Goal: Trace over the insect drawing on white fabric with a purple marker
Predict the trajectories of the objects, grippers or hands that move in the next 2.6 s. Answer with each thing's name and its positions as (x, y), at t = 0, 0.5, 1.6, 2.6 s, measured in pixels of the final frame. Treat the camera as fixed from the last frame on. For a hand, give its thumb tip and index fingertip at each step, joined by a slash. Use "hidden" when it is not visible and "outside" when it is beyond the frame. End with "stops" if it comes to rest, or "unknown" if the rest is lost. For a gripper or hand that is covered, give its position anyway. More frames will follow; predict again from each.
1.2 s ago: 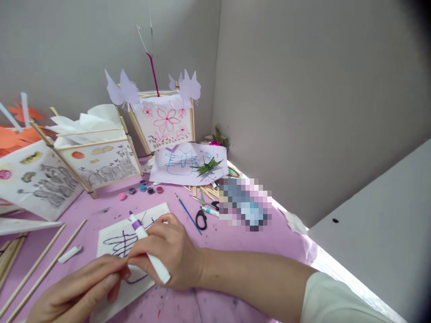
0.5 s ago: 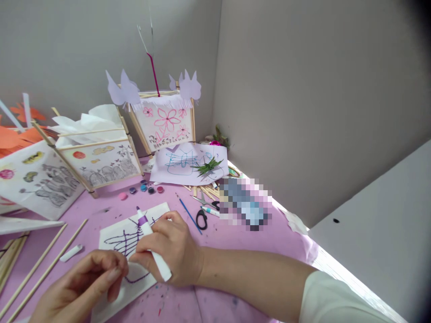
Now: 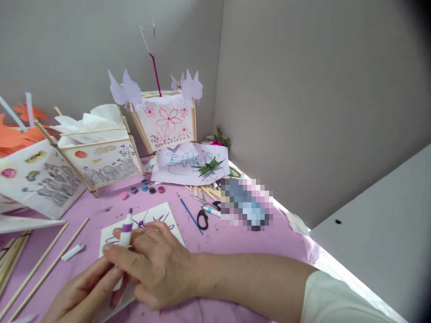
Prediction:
purple marker with white barrel: (123, 247) (103, 242) (174, 205) (172, 214)
right hand: (131, 278)/(105, 249) (132, 258)/(145, 254) (167, 204)/(165, 198) (221, 190)/(227, 176)

